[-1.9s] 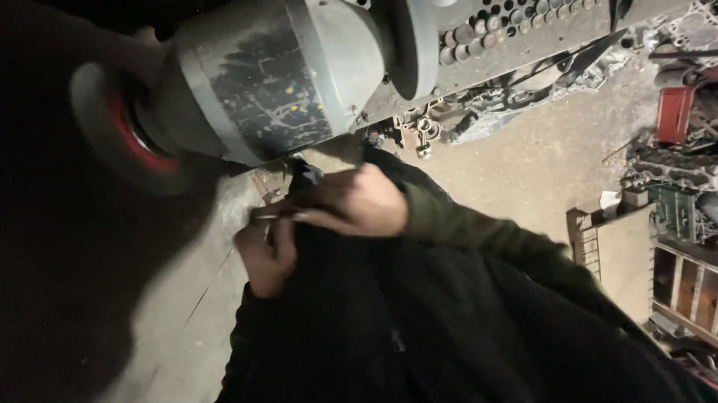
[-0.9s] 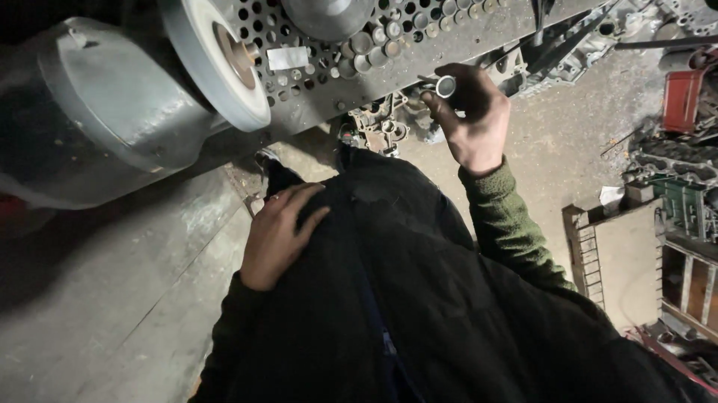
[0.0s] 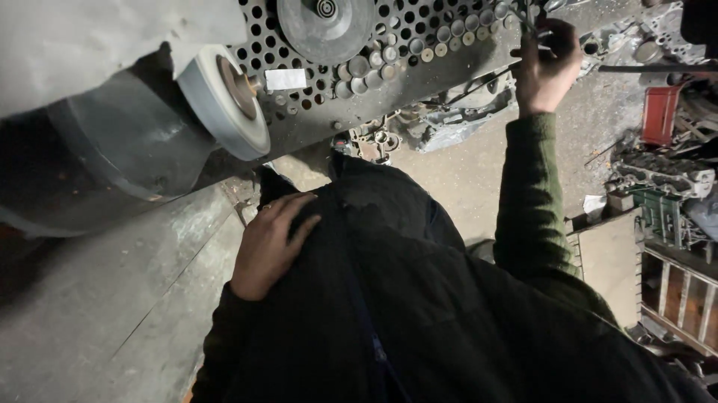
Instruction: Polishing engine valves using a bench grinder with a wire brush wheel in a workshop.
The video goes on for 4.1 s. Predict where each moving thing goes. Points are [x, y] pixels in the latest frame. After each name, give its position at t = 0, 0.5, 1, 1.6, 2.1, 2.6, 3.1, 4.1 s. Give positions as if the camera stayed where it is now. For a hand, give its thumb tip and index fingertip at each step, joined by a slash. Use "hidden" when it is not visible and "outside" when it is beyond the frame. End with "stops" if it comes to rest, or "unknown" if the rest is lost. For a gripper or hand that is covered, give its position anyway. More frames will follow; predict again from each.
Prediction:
steel engine valve: hidden hidden hidden [541, 52] [246, 235] [96, 243] [62, 232] [59, 228]
left hand: [315, 221]/[312, 198] [315, 225]/[309, 202] [315, 228]/[308, 204] [311, 228]/[305, 204] [224, 265]/[210, 237] [75, 256]/[91, 240] [27, 247]/[40, 235] [37, 240]/[54, 229]

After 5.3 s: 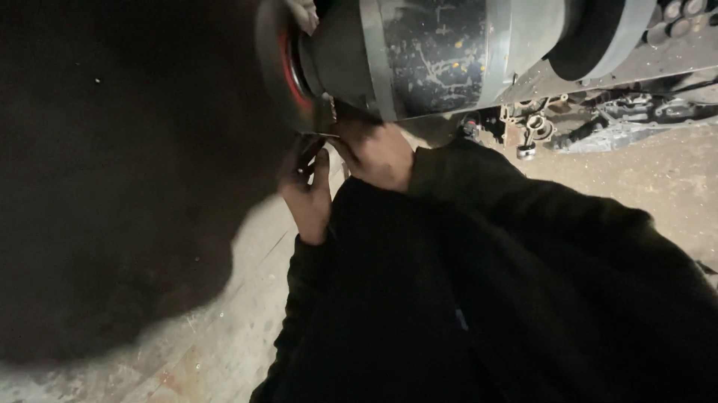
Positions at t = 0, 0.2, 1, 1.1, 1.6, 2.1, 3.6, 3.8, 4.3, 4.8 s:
right hand: [333, 146]/[334, 134] [337, 143]/[333, 128] [347, 130]/[342, 148] [347, 130]/[344, 149] [333, 128]/[335, 146] [338, 142]/[334, 141] [346, 153]/[341, 142] [337, 150]/[338, 134] [346, 150]/[346, 150] [354, 125]/[352, 144]

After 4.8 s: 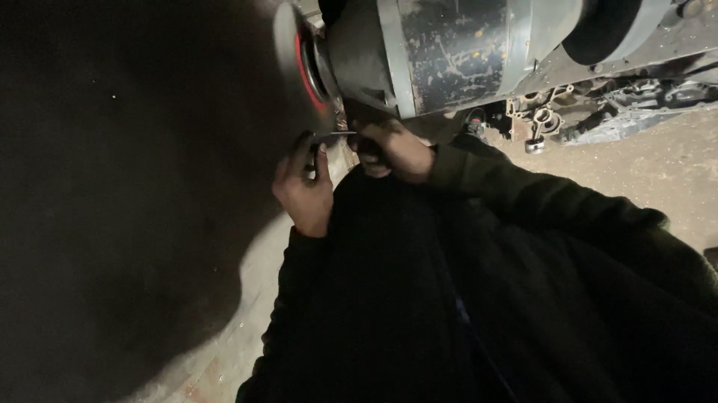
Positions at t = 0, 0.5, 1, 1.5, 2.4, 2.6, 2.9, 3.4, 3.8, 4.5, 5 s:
steel engine valve: [339, 133] [331, 132] [332, 136] [334, 133] [314, 141] [313, 147] [311, 146] [316, 147] [304, 153] [314, 149] [338, 152]
left hand: [321, 146]/[308, 134] [321, 149]/[310, 136] [321, 160]/[311, 135] [322, 164]/[318, 139] [316, 149]/[332, 136] [316, 152]/[329, 138] [316, 151]/[333, 140] [324, 155]/[336, 143] [308, 160]/[319, 144] [310, 153]/[326, 144] [338, 156]/[346, 158]
right hand: [358, 128]/[357, 146] [345, 141]/[340, 128] [344, 135]/[343, 138] [353, 130]/[348, 143] [348, 161]/[333, 142] [343, 159]/[330, 144] [338, 161]/[332, 147] [335, 165]/[339, 156] [338, 165]/[330, 151] [331, 168]/[341, 161] [351, 182]/[351, 168]

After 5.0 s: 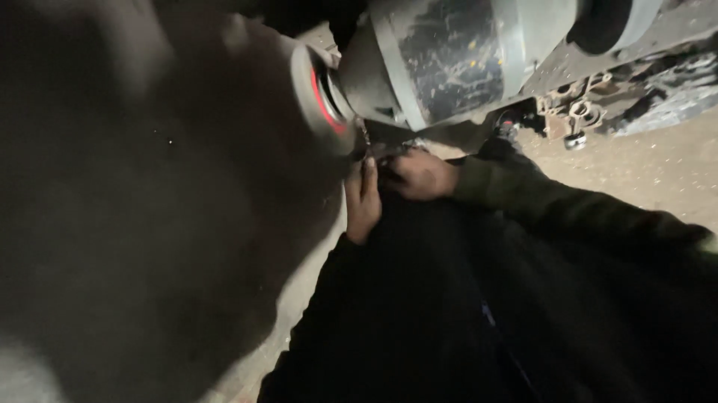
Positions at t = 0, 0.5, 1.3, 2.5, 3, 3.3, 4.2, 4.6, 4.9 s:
steel engine valve: [372, 157] [389, 154] [461, 128] [637, 143] outside outside hidden hidden hidden
left hand: [372, 160]/[380, 161] [382, 161]/[388, 152] [384, 182]/[374, 188] [583, 128]/[580, 119] [467, 92]/[448, 88] [463, 93]/[443, 89] [420, 125]/[404, 114] [431, 115]/[414, 102] [429, 116]/[416, 101]
right hand: [387, 185]/[386, 171] [385, 183]/[381, 176] [450, 128]/[442, 114] [638, 147]/[630, 132] outside outside outside outside outside

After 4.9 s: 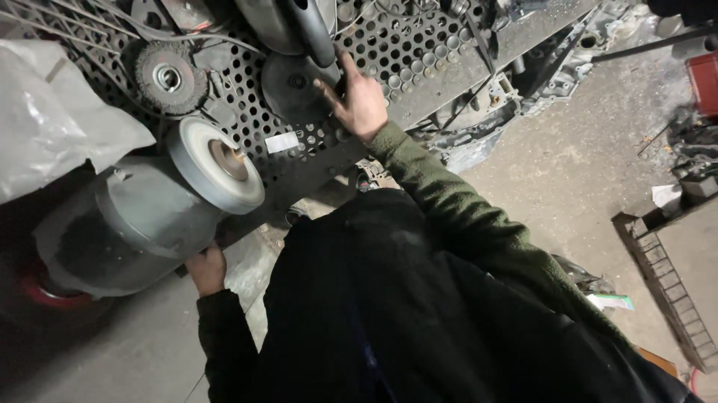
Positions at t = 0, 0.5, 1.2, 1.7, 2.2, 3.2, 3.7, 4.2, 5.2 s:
bunch of engine valves: [432, 62] [432, 62] [432, 62] [432, 62] [432, 62] [380, 243] [433, 222] [454, 220] [461, 204]
left hand: [209, 234]/[197, 222] [219, 232]/[210, 222] [218, 226]/[206, 219] [217, 228]/[210, 223] [219, 235]/[204, 225] [388, 239]/[396, 227] [454, 219]/[459, 208] [489, 215]/[483, 200] [495, 203]/[487, 184]
right hand: [318, 80]/[339, 43] [380, 151]/[383, 145] [402, 184]/[401, 177] [384, 112]/[388, 98] [382, 130]/[384, 123] [476, 95]/[469, 79] [496, 54]/[491, 14] [482, 42]/[491, 40] [481, 86]/[493, 72]

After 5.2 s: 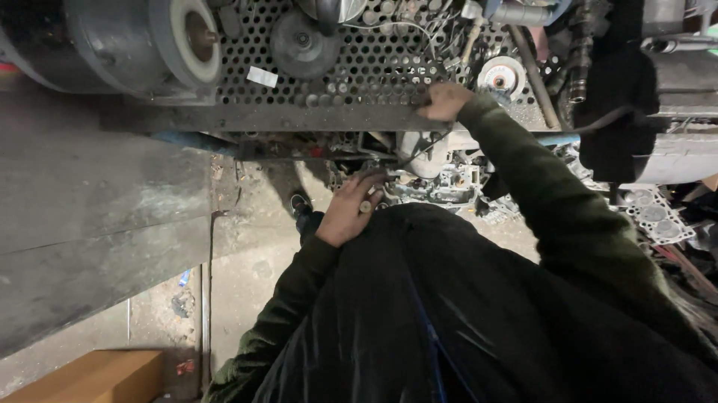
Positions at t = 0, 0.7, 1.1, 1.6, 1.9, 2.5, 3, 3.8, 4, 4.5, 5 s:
bunch of engine valves: [366, 205] [381, 214] [369, 210] [363, 203] [364, 203] [360, 204] [348, 200] [363, 211] [371, 214] [379, 213] [367, 204]
left hand: [380, 195]/[381, 178] [394, 218]/[385, 205] [381, 214]/[378, 206] [375, 205]/[377, 193] [374, 207]/[375, 194] [372, 206]/[369, 199] [357, 198]/[356, 191] [362, 208]/[373, 189] [373, 216]/[378, 204] [387, 222]/[389, 208] [382, 212]/[383, 200]
right hand: [420, 115]/[435, 112] [399, 140]/[389, 138] [415, 104]/[417, 81] [407, 85]/[409, 77] [403, 80]/[409, 91] [398, 84]/[413, 95] [396, 104]/[401, 92] [352, 188]/[346, 185] [355, 184]/[354, 177] [377, 166]/[387, 162] [369, 120]/[373, 122]

